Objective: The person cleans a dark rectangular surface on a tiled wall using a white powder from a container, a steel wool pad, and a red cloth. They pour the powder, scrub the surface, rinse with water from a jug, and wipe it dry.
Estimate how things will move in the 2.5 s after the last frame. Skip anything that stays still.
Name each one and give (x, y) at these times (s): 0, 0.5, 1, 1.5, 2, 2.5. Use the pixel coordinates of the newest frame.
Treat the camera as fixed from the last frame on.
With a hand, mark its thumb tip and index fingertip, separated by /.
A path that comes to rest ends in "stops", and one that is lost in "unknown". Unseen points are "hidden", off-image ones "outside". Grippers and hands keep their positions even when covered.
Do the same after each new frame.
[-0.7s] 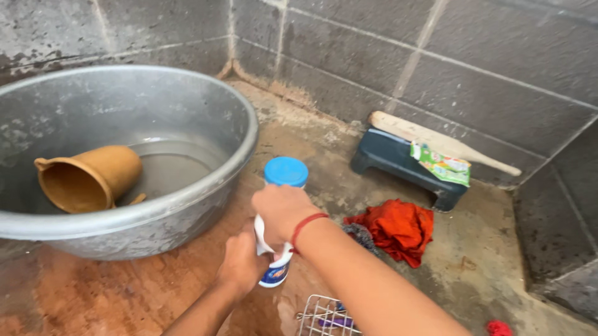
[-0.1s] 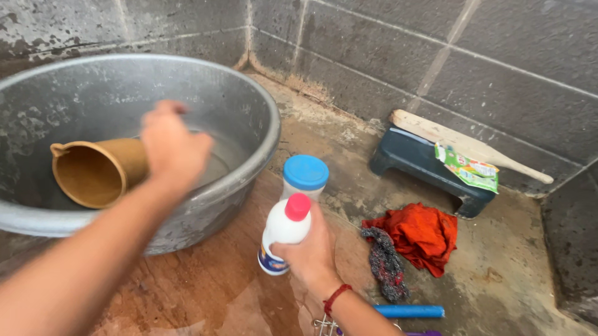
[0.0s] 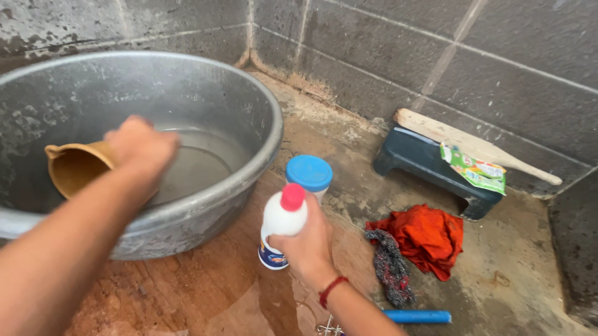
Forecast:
tan plastic jug: (89, 169) (89, 169) (145, 164) (194, 159) (211, 98) hidden
white bottle with red cap: (281, 227) (278, 216) (283, 212) (278, 220) (277, 229) (277, 232)
left hand: (167, 143)/(149, 136) (149, 144)/(121, 147) (123, 162)/(113, 154) (202, 152)/(172, 148) (225, 149)/(214, 142) (275, 112)/(208, 64)
right hand: (269, 239)/(291, 194) (268, 229)/(286, 183) (272, 226)/(290, 179) (275, 236)/(294, 174) (272, 201)/(278, 183) (285, 198)/(277, 182)

